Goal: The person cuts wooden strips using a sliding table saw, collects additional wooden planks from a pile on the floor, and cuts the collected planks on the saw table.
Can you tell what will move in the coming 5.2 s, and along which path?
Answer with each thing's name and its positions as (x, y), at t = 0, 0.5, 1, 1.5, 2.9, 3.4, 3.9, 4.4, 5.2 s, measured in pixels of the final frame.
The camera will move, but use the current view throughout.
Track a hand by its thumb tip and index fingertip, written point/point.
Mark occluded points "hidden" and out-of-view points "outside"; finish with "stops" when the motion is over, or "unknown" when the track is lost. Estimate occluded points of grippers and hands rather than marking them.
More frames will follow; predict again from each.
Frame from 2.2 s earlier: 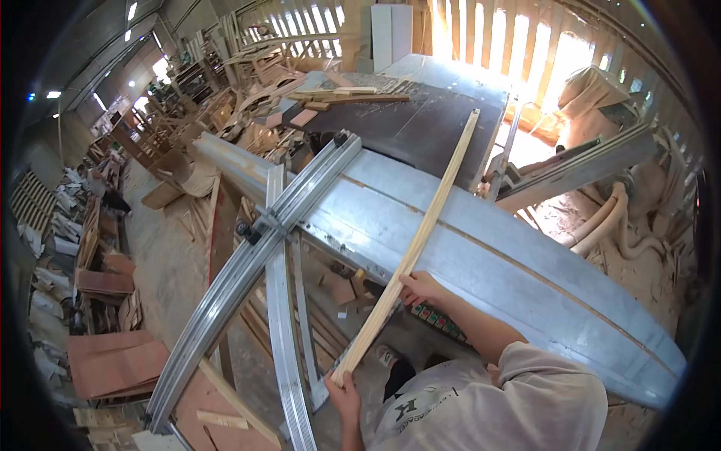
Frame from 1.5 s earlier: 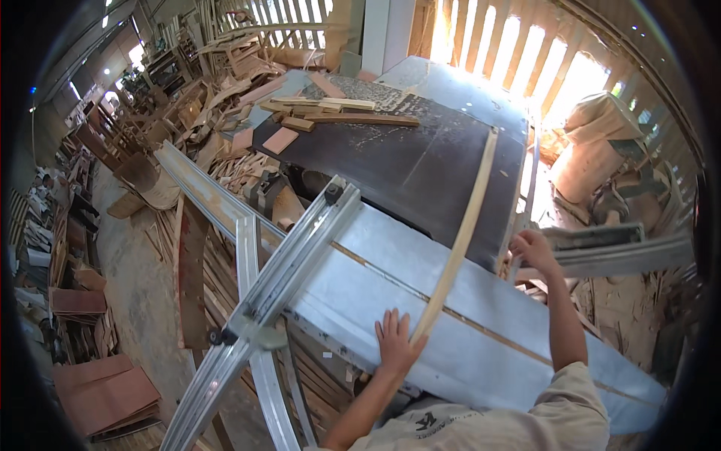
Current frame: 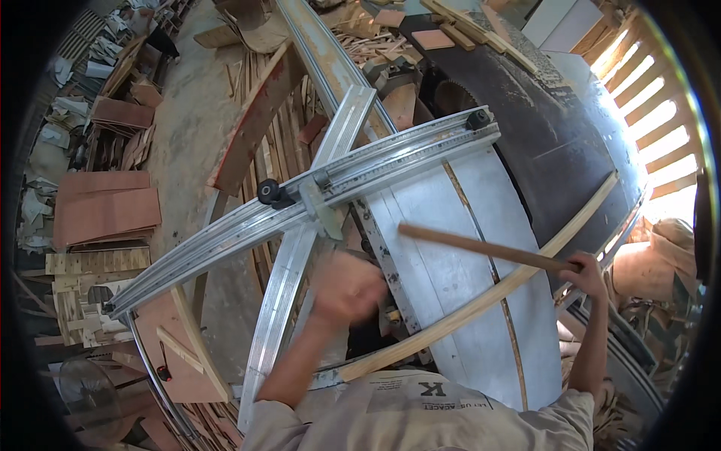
short dark brown wooden strip: (487, 248) (460, 233) (459, 234) (458, 239) (464, 241) (463, 242) (464, 241) (463, 242) (456, 243)
metal flip stop with black knob: (302, 200) (299, 202) (302, 204) (298, 208) (329, 188) stops
left hand: (380, 286)/(375, 279) (286, 190)/(277, 193) (295, 185)/(279, 187) (290, 232)/(270, 217) (310, 224)/(296, 205) (310, 224)/(296, 205) (311, 223)/(296, 206) (310, 223)/(296, 205) (316, 178)/(280, 182)
right hand: (563, 276)/(570, 266) (419, 261)/(427, 237) (325, 256)/(337, 231) (332, 250)/(338, 228) (359, 237)/(364, 205) (360, 237)/(368, 206) (359, 237)/(365, 208) (357, 236)/(365, 206) (457, 260)/(453, 230)

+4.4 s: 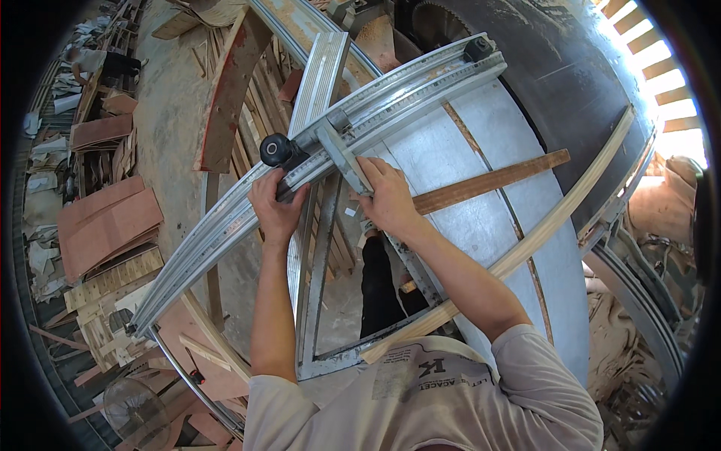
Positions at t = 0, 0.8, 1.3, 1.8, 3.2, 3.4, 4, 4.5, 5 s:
short dark brown wooden strip: (480, 186) (472, 187) (475, 183) (481, 181) (471, 169) (471, 169) (471, 169) (471, 169) (478, 172)
metal flip stop with black knob: (318, 145) (322, 149) (324, 146) (321, 144) (337, 150) (347, 144) (355, 183) (320, 159) (334, 147)
left hand: (304, 188)/(284, 172) (296, 139)/(259, 152) (300, 139)/(265, 156) (294, 133)/(264, 152) (284, 133)/(270, 111) (289, 108)/(263, 113) (293, 120)/(288, 116) (301, 118)/(291, 112) (292, 121)/(286, 118)
right hand: (358, 194)/(362, 159) (476, 209)/(468, 176) (484, 196)/(477, 173) (365, 199)/(366, 166) (426, 346)/(427, 341) (411, 304)/(414, 295) (431, 304)/(438, 287) (425, 341)/(427, 332) (496, 187)/(494, 161)

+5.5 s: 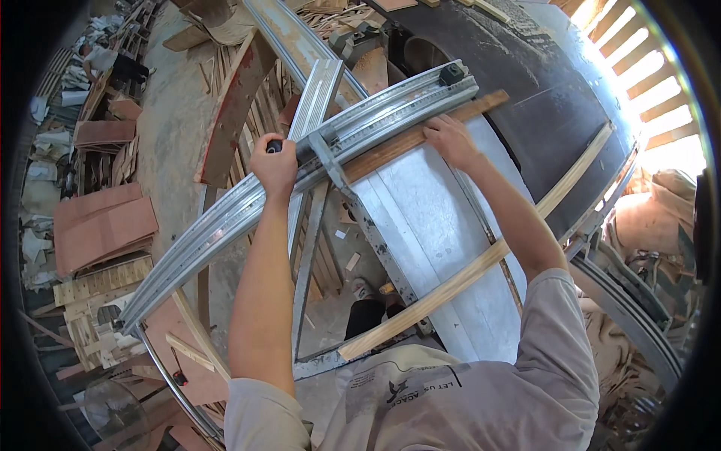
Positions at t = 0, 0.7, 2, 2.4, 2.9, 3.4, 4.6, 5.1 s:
long pale wooden strip: (493, 254) (493, 254) (493, 254) (508, 229) (511, 164) (468, 110) (462, 100) (461, 99)
short dark brown wooden strip: (424, 133) (418, 122) (446, 157) (519, 304) (534, 295) stops
sliding saw table with aluminium fence: (439, 220) (454, 209) (460, 228) (460, 228) (460, 228) (436, 222) (448, 204) (449, 201)
left hand: (286, 141)/(281, 138) (279, 139)/(274, 136) (343, 307)/(340, 296) (360, 326)/(361, 330) (408, 264)/(399, 244) (295, 135)/(286, 143) (288, 127)/(280, 142) (288, 127)/(281, 140)
right hand: (434, 140)/(430, 135) (426, 140)/(422, 134) (460, 170)/(461, 156) (526, 301)/(528, 294) (486, 181)/(483, 182) (419, 131)/(413, 145) (412, 121)/(412, 148) (412, 122)/(412, 151)

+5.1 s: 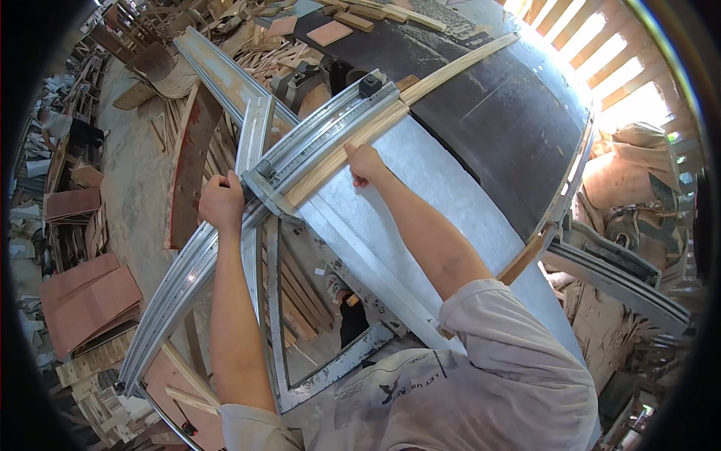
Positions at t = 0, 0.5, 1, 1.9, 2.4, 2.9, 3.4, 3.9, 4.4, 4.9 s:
long pale wooden strip: (394, 110) (441, 52) (441, 52) (426, 130) (415, 128) (385, 129) (385, 126) (386, 119) (431, 66) (431, 66)
short pale wooden piece: hidden (392, 180) (459, 238) stops
short pale wooden piece: hidden hidden hidden hidden hidden hidden hidden hidden (346, 154) (432, 216)
sliding saw table with aluminium fence: (397, 211) (388, 210) (394, 206) (392, 217) (391, 229) (384, 229) (393, 216) stops
metal flip stop with black knob: (259, 189) (260, 192) (265, 208) (261, 199) stops
right hand: (347, 144)/(353, 171) (394, 175)/(398, 194) (440, 96)/(438, 83) (406, 154)/(416, 165) (372, 146)/(375, 165) (344, 156)/(349, 177) (340, 157)/(346, 177) (338, 154)/(344, 173) (339, 153)/(346, 175) (427, 218)/(437, 240)

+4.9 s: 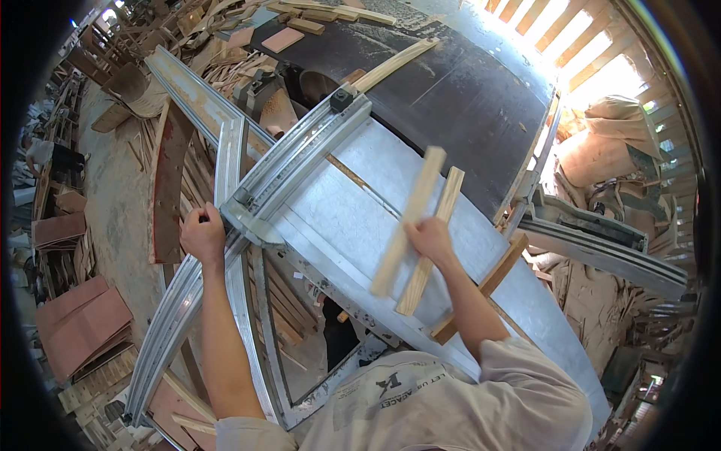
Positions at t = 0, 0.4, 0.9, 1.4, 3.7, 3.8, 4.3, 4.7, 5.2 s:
long pale wooden strip: (393, 64) (393, 64) (415, 105) (345, 164) (333, 172) (335, 178) (416, 261) (413, 315) hidden
short pale wooden piece: (408, 222) (439, 242) (439, 242) (439, 242) (439, 242) (439, 242) (439, 242) (439, 242) hidden
sliding saw table with aluminium fence: (372, 222) (366, 217) (359, 218) (366, 229) (383, 234) (384, 236) (374, 276) (370, 292) (370, 292)
left hand: (208, 205)/(206, 214) (210, 211)/(208, 224) (208, 211)/(207, 223) (209, 207)/(207, 218) (205, 211)/(204, 216) (207, 208)/(206, 212) (221, 234)/(199, 231) (373, 411)/(370, 408) (402, 450)/(411, 447)
right hand: (404, 224)/(415, 244) (424, 114)/(424, 105) (417, 113)/(407, 105) (349, 156)/(352, 171) (299, 213)/(303, 195) (302, 214)/(306, 193) (423, 264)/(416, 245) (363, 326)/(354, 318) (381, 411)/(374, 401)

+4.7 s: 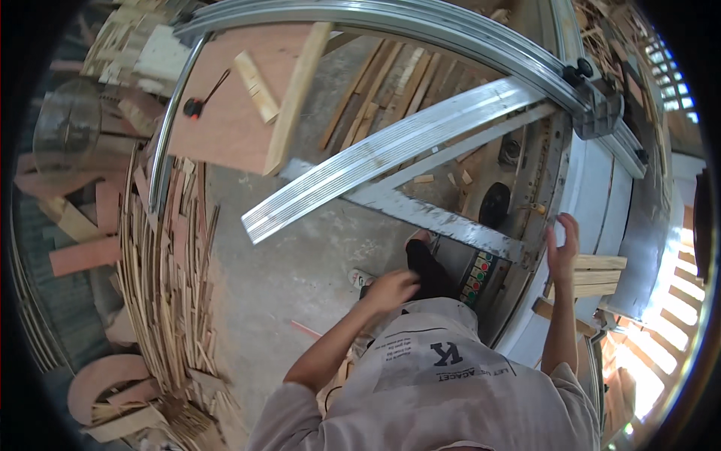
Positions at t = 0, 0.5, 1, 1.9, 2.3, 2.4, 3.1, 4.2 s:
long brown wooden plank: hidden hidden hidden hidden hidden hidden (212, 320) (196, 337)
left hand: (417, 288)/(415, 282) (326, 343)/(330, 349) (286, 328)/(296, 333) (200, 342)/(205, 344) (182, 344)/(185, 347) (176, 339)/(179, 343) (185, 318)/(187, 319) (192, 324)/(195, 323)
right hand: (552, 229)/(560, 218) (384, 295)/(393, 282) (256, 287)/(260, 283) (168, 309)/(171, 303) (165, 317)/(170, 314) (174, 312)/(176, 308) (206, 300)/(203, 295) (194, 304)/(196, 303)

